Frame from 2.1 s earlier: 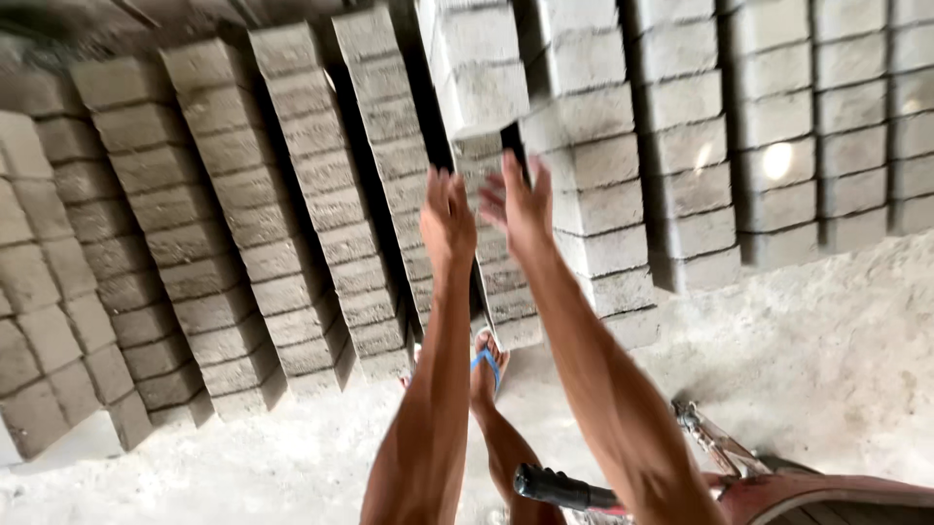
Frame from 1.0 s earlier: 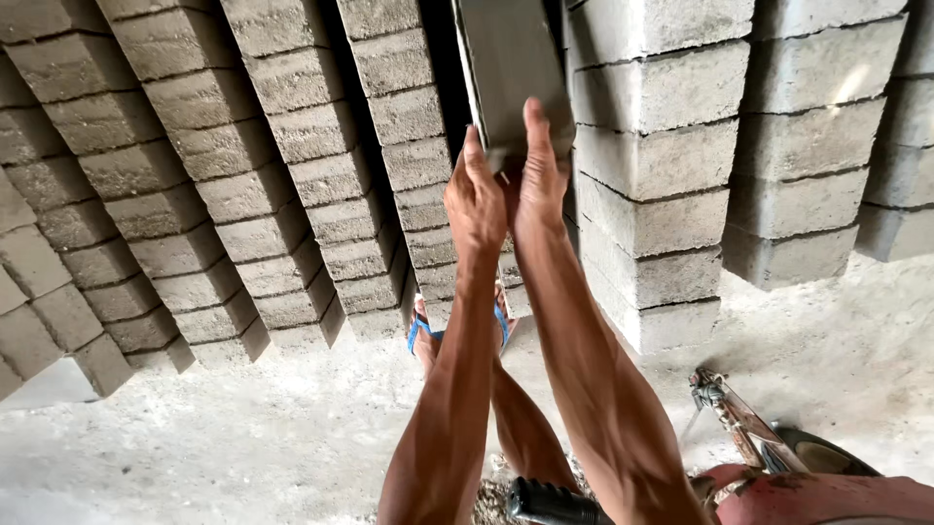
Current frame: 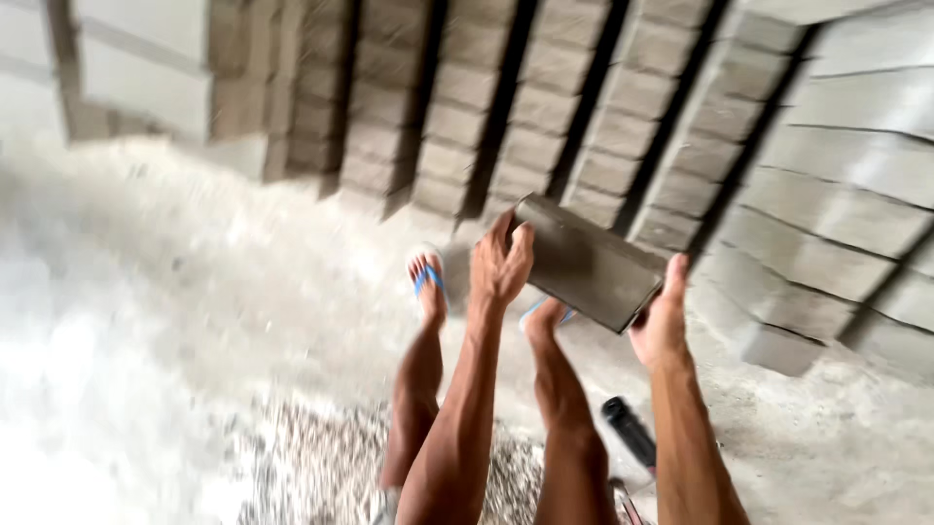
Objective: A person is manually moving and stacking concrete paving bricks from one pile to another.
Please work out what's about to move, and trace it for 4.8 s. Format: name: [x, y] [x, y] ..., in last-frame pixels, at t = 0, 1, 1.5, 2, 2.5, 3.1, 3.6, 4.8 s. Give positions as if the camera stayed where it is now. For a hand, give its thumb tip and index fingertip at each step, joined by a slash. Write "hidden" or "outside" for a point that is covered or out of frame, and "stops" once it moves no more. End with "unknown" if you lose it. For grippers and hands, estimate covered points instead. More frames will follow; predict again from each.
gray concrete paving brick: [587, 262] [217, 142] [210, 154] stops
gray concrete paving brick: outside outside outside outside outside outside outside [833, 43]
left hand: [527, 224]/[524, 207] [161, 125]/[175, 107] [156, 169]/[151, 155] [502, 241]/[534, 212] [661, 164]/[667, 153] outside outside [714, 40]/[706, 22]
right hand: [678, 244]/[639, 242] [286, 139]/[278, 128] [335, 155]/[355, 159] [634, 278]/[642, 254] [734, 218]/[726, 201] [875, 85]/[831, 113] outside/[886, 54] [829, 68]/[862, 110]

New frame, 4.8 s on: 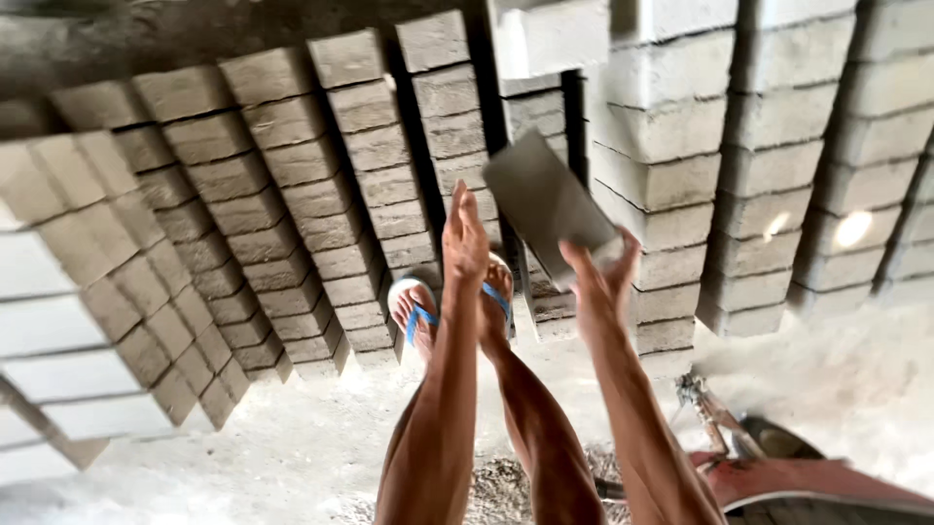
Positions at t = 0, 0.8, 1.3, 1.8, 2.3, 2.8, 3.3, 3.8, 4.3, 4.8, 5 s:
gray concrete paving brick: [550, 207] [279, 428] [156, 434] [140, 433] [128, 455] stops
left hand: [479, 207]/[472, 180] [250, 452]/[261, 429] [114, 453]/[124, 421] [101, 445]/[105, 414] [275, 438]/[289, 420] [408, 317]/[414, 290] [411, 176]/[409, 149] [417, 112]/[437, 102] [364, 147]/[398, 139] [425, 139]/[441, 118] [432, 130]/[450, 111]
right hand: [554, 232]/[606, 220] [295, 378]/[303, 364] [209, 398]/[202, 387] [192, 393]/[197, 371] [344, 392]/[368, 356] [457, 296]/[475, 271] [465, 198]/[468, 174] [458, 200]/[465, 173] [416, 183]/[421, 190] [450, 160]/[451, 152] [464, 154]/[464, 143]

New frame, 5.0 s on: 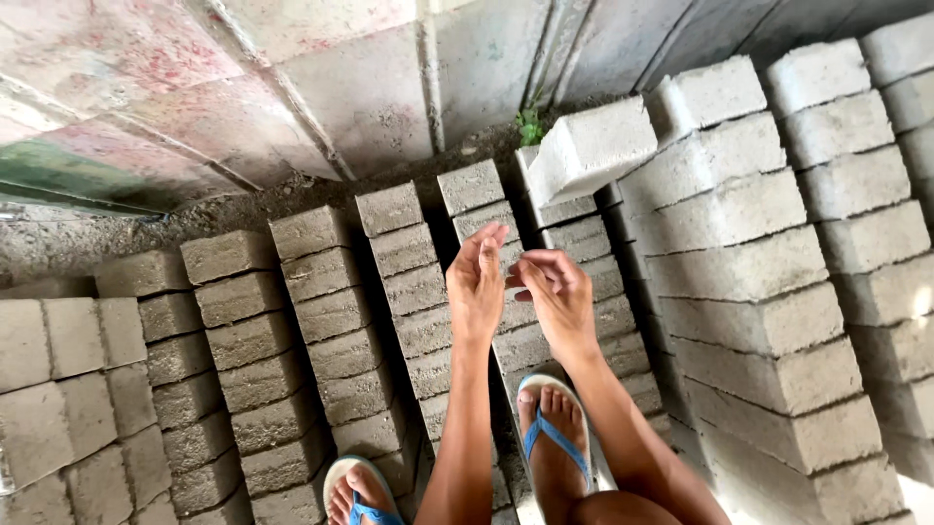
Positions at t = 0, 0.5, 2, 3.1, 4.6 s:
gray concrete paving brick: [591, 149] [592, 137] [284, 314] [239, 288] [239, 288]
left hand: [488, 236]/[501, 223] [505, 218]/[519, 211] [199, 362]/[213, 337] [219, 296]/[197, 272] [700, 112]/[660, 86]
right hand: [522, 263]/[519, 255] [591, 137]/[647, 154] [318, 261]/[336, 262] [348, 244]/[346, 209] [661, 152]/[687, 102]

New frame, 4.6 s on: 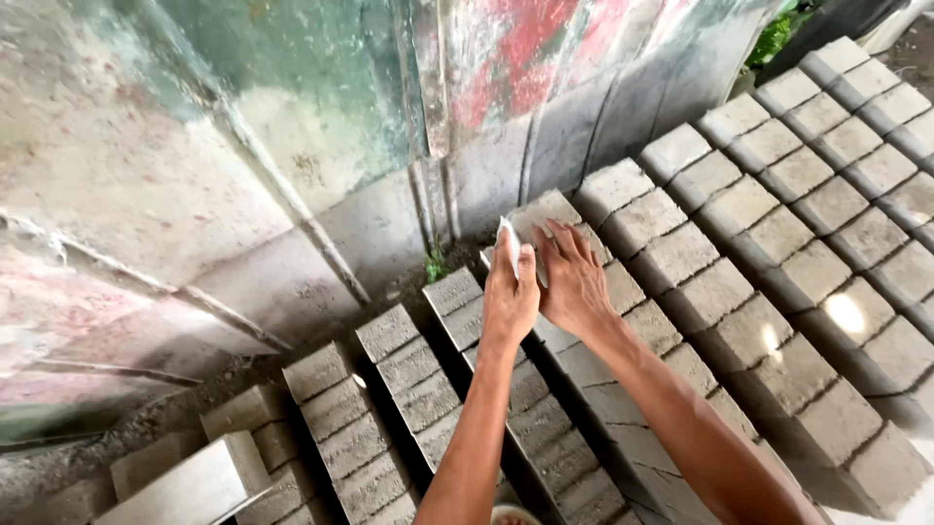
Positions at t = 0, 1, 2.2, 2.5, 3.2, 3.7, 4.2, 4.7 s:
gray concrete paving brick: [537, 230] [533, 226] [370, 372] [283, 459] [147, 511] [156, 499] [158, 462] [136, 471]
left hand: [529, 247]/[506, 229] [509, 218]/[499, 215] [309, 411]/[343, 419] [206, 524]/[218, 495] outside outside outside/[110, 524] [208, 502]/[198, 468]
right hand: [531, 272]/[535, 232] [558, 257]/[552, 184] [393, 407]/[382, 290] [325, 388]/[302, 383] [192, 453]/[178, 445] [207, 433]/[194, 418] [221, 395]/[211, 384] [337, 371]/[339, 342]

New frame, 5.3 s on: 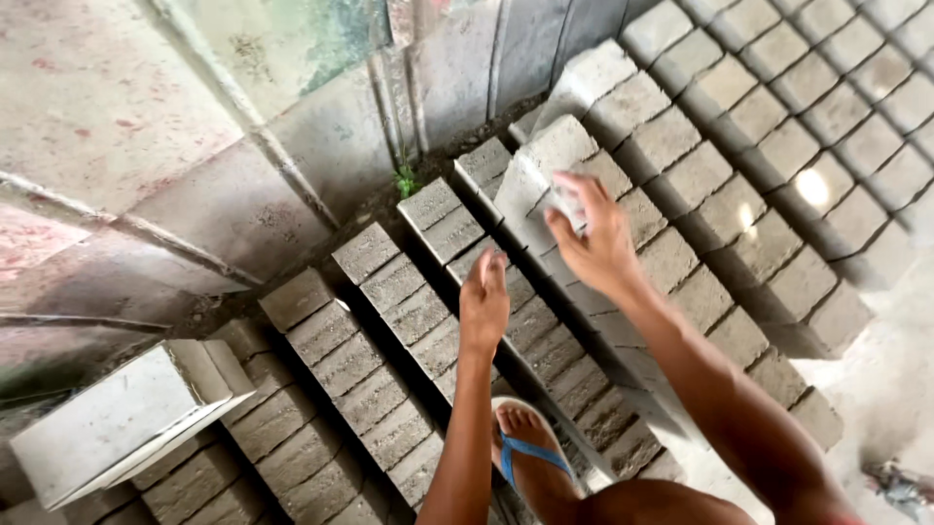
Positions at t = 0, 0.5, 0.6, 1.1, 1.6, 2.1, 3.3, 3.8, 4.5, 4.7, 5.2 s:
gray concrete paving brick: [547, 156] [541, 152] [543, 152] [535, 151] [517, 162] [361, 328] [131, 407] [107, 430] stops
left hand: [493, 257]/[490, 247] [491, 184]/[481, 185] [495, 182]/[485, 182] [490, 164]/[484, 166] [420, 221]/[428, 224] [280, 406]/[310, 379] outside [403, 294]/[417, 271] [567, 258]/[556, 230] [581, 227]/[567, 200] [591, 165]/[577, 148]
right hand: [547, 210]/[553, 176] [521, 178]/[556, 112] [523, 177]/[557, 113] [517, 161]/[545, 106] [502, 180]/[515, 113] [366, 377]/[325, 278] [182, 463]/[104, 362] [481, 282]/[482, 230] [601, 263]/[602, 232] [629, 203]/[626, 180] [632, 140]/[641, 116]

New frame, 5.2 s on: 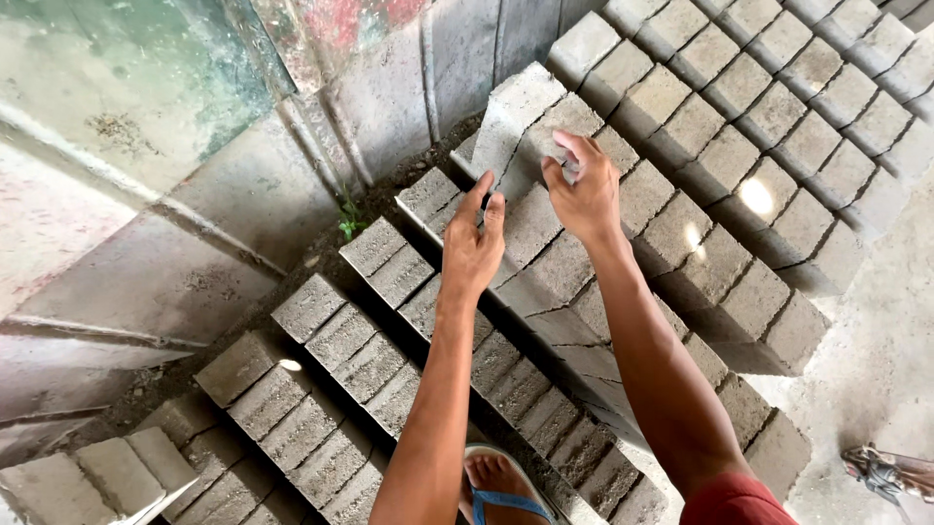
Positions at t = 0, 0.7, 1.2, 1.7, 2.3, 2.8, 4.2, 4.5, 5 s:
gray concrete paving brick: [528, 222] [528, 222] [528, 222] [516, 234] [505, 240] [360, 351] outside outside hidden
left hand: [500, 194]/[492, 173] [480, 193]/[476, 167] [458, 195]/[467, 178] [434, 216]/[449, 201] [420, 250]/[437, 232] [296, 380]/[352, 381] outside outside [425, 332]/[421, 293]
right hand: [548, 158]/[555, 133] [539, 159]/[544, 116] [503, 224]/[507, 194] [491, 258]/[522, 188] [488, 259]/[508, 185] [357, 389]/[321, 285] outside/[179, 486] outside/[183, 477] [481, 305]/[486, 247]

